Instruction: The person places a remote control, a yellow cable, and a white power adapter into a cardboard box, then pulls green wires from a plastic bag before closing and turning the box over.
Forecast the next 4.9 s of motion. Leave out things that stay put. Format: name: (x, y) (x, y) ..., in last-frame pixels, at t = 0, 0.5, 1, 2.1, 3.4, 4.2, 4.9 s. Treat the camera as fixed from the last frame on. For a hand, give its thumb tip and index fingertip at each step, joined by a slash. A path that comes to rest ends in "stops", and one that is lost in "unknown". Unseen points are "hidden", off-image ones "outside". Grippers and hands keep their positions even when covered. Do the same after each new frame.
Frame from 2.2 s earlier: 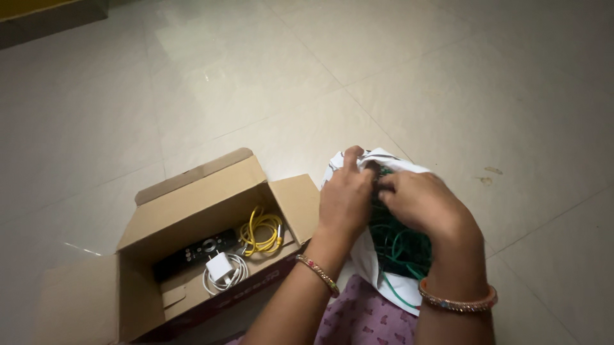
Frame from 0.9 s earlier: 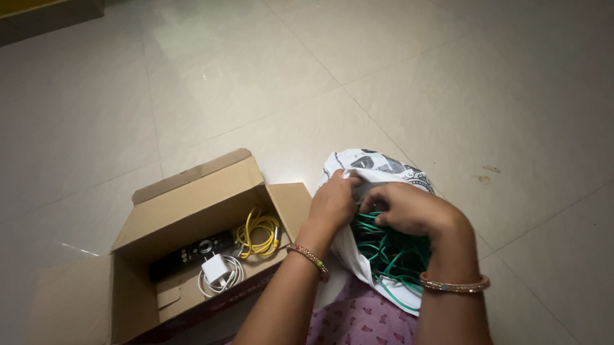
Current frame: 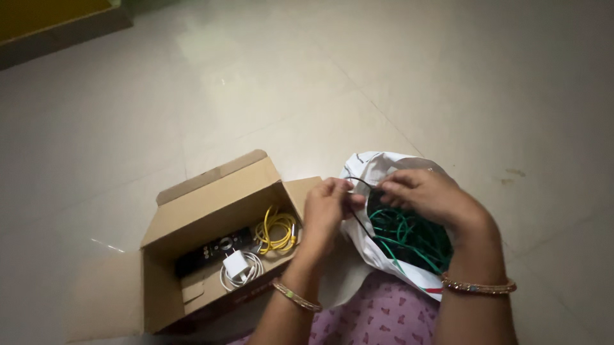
tangled bundle of green wires: (408, 235) (391, 226) (401, 225) (389, 207) (397, 228) (396, 210) (397, 239)
left hand: (342, 177)/(353, 186) (319, 156)/(337, 171) (378, 207)/(383, 208) (428, 248)/(416, 221) (396, 198)/(394, 227) (416, 220)/(421, 222) (366, 179)/(385, 198)
right hand: (382, 186)/(378, 190) (364, 192)/(363, 193) (382, 161)/(376, 155) (463, 129)/(473, 127) (405, 177)/(396, 173) (422, 155)/(463, 105) (392, 216)/(378, 212)

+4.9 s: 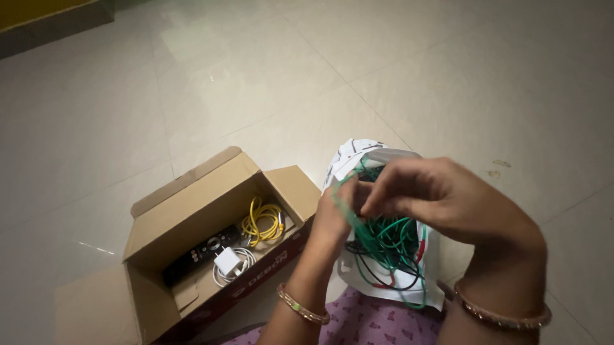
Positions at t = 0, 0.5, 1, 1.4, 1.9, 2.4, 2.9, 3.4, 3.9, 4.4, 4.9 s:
white printed plastic bag: (384, 220) (384, 220) (384, 220) (384, 220) (384, 220) (384, 220) (370, 223) (365, 225) (355, 228) (368, 202) (406, 190)
tangled bundle of green wires: (389, 235) (387, 229) (387, 229) (388, 238) (383, 229) (387, 217) (379, 224) (372, 233) (371, 225) (387, 176) (410, 174)
left hand: (356, 175)/(377, 194) (372, 169)/(387, 168) (369, 180)/(380, 165) (385, 173)/(388, 165) (354, 131)/(370, 136) (376, 227)/(373, 234) (357, 229)/(366, 218) (362, 253)/(342, 235) (325, 204)/(336, 214) (338, 190)/(351, 198) (364, 192)/(375, 203)
right hand: (382, 212)/(368, 209) (392, 193)/(393, 178) (399, 146)/(390, 156) (391, 170)/(375, 173) (392, 186)/(376, 173) (464, 125)/(438, 135) (523, 175)/(500, 156) (540, 124)/(503, 119) (370, 184)/(364, 182) (349, 207)/(341, 193) (336, 167)/(333, 160)

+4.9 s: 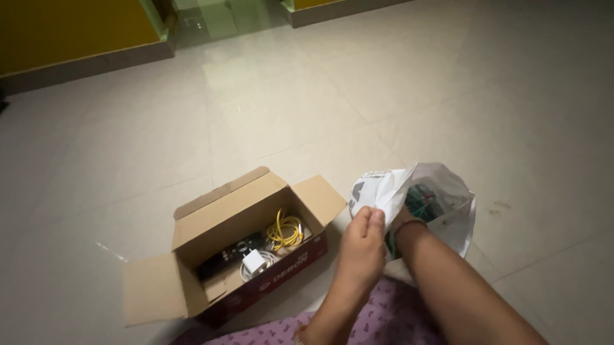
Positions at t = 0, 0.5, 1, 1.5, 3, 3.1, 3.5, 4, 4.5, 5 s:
white printed plastic bag: (413, 209) (405, 231) (427, 233) (401, 221) hidden (341, 130) (136, 122) (99, 201) (86, 223) (93, 221)
tangled bundle of green wires: (418, 206) (87, 209) stops
cardboard box: (248, 249) (248, 249) (248, 249) (248, 249) (234, 248) (231, 247) (241, 240) stops
left hand: (379, 213)/(388, 224) (360, 231)/(390, 203) (388, 279)/(425, 233) (399, 211)/(393, 212) (287, 267)/(286, 259) (266, 255)/(267, 247) (199, 208)/(205, 205) (139, 212)/(147, 216) (98, 206)/(98, 198) (180, 203)/(182, 199)
right hand: (353, 196)/(351, 190) (393, 207)/(391, 199) (470, 235)/(489, 203) (390, 258)/(399, 193) unknown

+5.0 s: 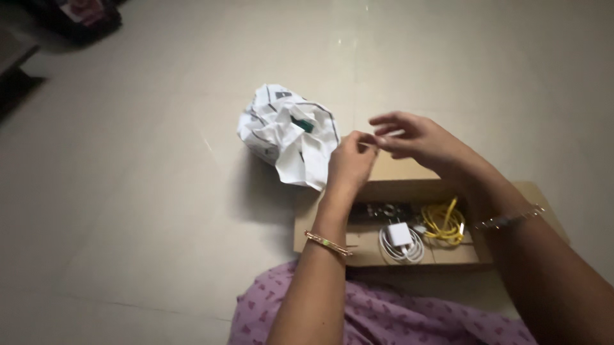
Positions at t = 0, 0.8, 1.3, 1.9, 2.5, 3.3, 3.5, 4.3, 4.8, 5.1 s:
white power adapter with cord: (400, 239) (400, 239) (398, 246) (397, 247) (393, 243) (398, 254) (396, 255) (419, 222) (450, 212) (445, 210)
coiled yellow cable: (442, 222) (444, 228) (445, 231) (458, 249) (477, 247) stops
left hand: (374, 151)/(372, 146) (397, 247)/(400, 217) (400, 250)/(378, 216) (400, 250)/(381, 223) (391, 247)/(366, 226) (394, 263)/(382, 233) (389, 262)/(382, 240) (407, 224)/(407, 218) (431, 205)/(434, 202) (423, 199)/(425, 198)
right hand: (379, 143)/(374, 127) (445, 225)/(433, 209) (429, 258)/(420, 222) (441, 249)/(436, 229) (400, 253)/(403, 234) (407, 267)/(407, 237) (407, 267)/(408, 236) (420, 231)/(417, 215) (452, 199)/(444, 203) (448, 193)/(438, 203)

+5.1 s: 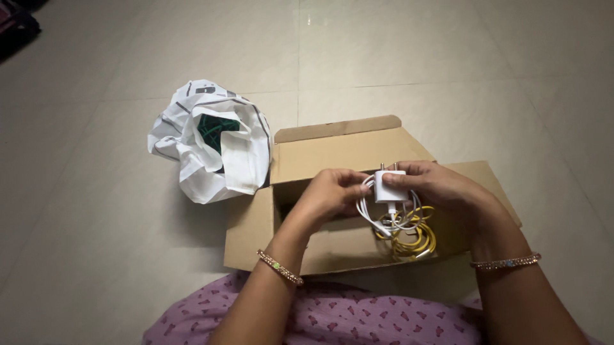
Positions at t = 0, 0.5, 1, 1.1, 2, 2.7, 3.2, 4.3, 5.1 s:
white power adapter with cord: (390, 192) (396, 184) (495, 134) (548, 130) (507, 191) (502, 197) stops
coiled yellow cable: (411, 236) (411, 236) (411, 236) (411, 236) (411, 236) (410, 236) (389, 233) (556, 243) (551, 240)
left hand: (365, 185)/(369, 183) (325, 173)/(326, 169) (304, 166)/(303, 163) (329, 176)/(329, 173) (356, 217)/(348, 209) (392, 231)/(375, 216) (390, 230)/(382, 221) (569, 235)/(546, 212) (451, 188)/(453, 167)
right hand: (387, 175)/(381, 186) (398, 172)/(391, 175) (522, 123)/(509, 120) (567, 120)/(553, 119) (494, 191)/(493, 201) (404, 214)/(401, 187) (394, 222)/(396, 208) (575, 237)/(575, 225) (516, 141)/(518, 110)

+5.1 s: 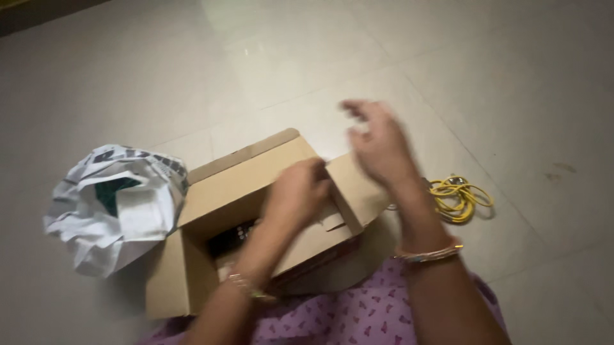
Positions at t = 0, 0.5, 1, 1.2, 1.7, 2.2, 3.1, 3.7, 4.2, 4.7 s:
black remote control: (235, 238) (245, 229) (252, 240) (254, 244) (249, 237) (352, 117) (411, 171) (402, 175) (395, 208) (395, 208)
left hand: (322, 188)/(322, 168) (235, 235)/(233, 233) (240, 241)/(237, 237) (240, 245)/(237, 237) (243, 245)/(238, 223) (350, 150)/(309, 105) (406, 204)/(403, 192) (411, 207)/(406, 197) (142, 258)/(137, 260) (142, 235)/(146, 234)
right hand: (353, 134)/(347, 108) (248, 252)/(237, 236) (257, 248)/(250, 236) (263, 242)/(254, 230) (261, 248)/(257, 222) (367, 144)/(370, 113) (398, 183)/(423, 169) (393, 165)/(411, 157) (368, 145)/(374, 154) (342, 150)/(332, 164)

